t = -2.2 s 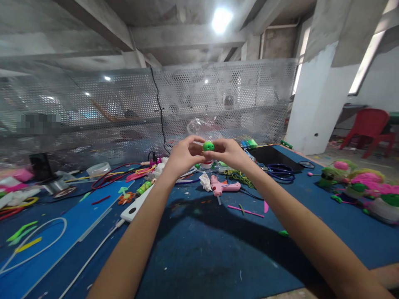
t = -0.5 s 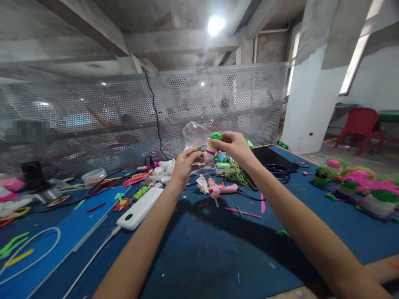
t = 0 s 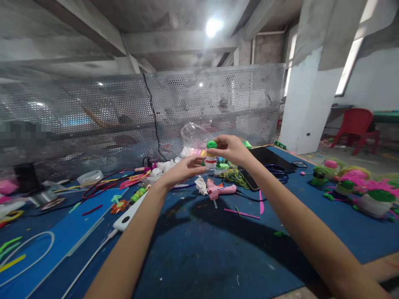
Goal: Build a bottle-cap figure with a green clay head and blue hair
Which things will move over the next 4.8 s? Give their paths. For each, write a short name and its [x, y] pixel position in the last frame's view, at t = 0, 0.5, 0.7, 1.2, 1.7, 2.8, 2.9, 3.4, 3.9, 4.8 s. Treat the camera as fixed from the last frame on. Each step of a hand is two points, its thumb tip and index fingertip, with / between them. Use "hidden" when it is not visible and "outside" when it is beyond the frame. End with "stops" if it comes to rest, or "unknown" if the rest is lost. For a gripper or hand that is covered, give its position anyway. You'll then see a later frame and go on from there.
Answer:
bottle-cap figure with green clay head: [211, 150] [203, 158] [206, 161] [199, 185] [206, 220] [207, 223] stops
small green clay piece: [279, 234] [279, 234] [279, 234] [279, 234] [279, 234] [213, 242] [206, 243] [214, 250] [213, 265] [182, 225]
left hand: [208, 169]/[209, 159] [207, 169]/[208, 158] [210, 173]/[212, 161] [203, 194]/[205, 179] [212, 226]/[209, 215] [208, 241]/[208, 229] [213, 244]/[214, 235] [216, 246]/[212, 260] [214, 258]/[204, 268] [190, 221]/[194, 219]
right hand: [207, 151]/[212, 150] [206, 141]/[207, 151] [203, 146]/[208, 157] [222, 127]/[226, 140] [266, 211]/[265, 207] [208, 240]/[208, 241] [210, 239]/[213, 240] [212, 242]/[211, 231] [212, 251]/[221, 254] [224, 210]/[238, 208]

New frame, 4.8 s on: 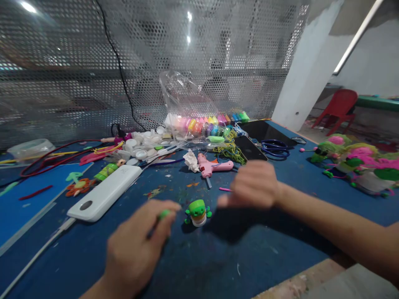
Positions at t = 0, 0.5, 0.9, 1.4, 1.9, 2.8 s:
small green clay piece: [164, 214] [159, 209] [156, 206] stops
left hand: [175, 214]/[180, 209] [190, 157]/[192, 149] [231, 143]/[234, 140] [235, 152]/[245, 135] [237, 153]/[233, 154] [217, 132]/[215, 147]
right hand: [222, 196]/[240, 191] [234, 145]/[235, 146] [239, 139]/[238, 137] [238, 139]/[241, 143] [258, 123]/[263, 127] [266, 146]/[268, 156]

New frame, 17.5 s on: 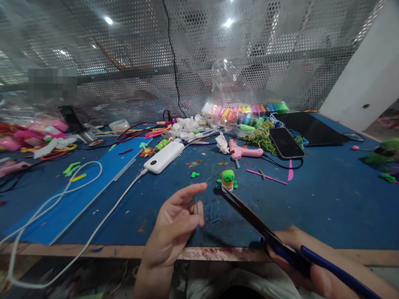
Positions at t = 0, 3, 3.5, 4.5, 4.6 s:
blue yarn strand: [197, 212] [197, 197] [202, 195] [201, 225] [207, 231]
blue-handled scissors: hidden [273, 239] [274, 239] [259, 255] hidden
left hand: [202, 217]/[199, 188] [196, 203]/[187, 183] [194, 195]/[191, 191] [199, 231]/[202, 201] [206, 237]/[210, 205]

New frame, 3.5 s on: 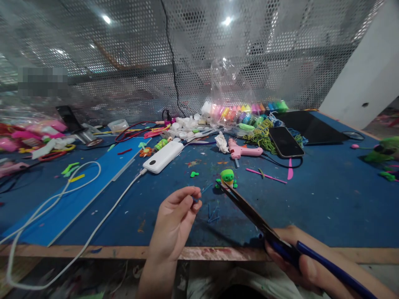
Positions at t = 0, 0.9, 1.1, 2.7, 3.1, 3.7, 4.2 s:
blue yarn strand: [201, 195] [200, 225] [206, 231] [205, 189] [208, 201] [203, 193] [205, 199]
blue-handled scissors: [273, 238] [258, 254] hidden hidden hidden [259, 230] [262, 229]
left hand: [193, 195]/[190, 191] [198, 231]/[201, 201] [205, 238]/[209, 205] [195, 194]/[201, 190] [204, 200]/[204, 195] [206, 203]/[198, 195] [202, 198]/[198, 193]
right hand: [300, 263]/[284, 267] [268, 277]/[255, 273] unknown

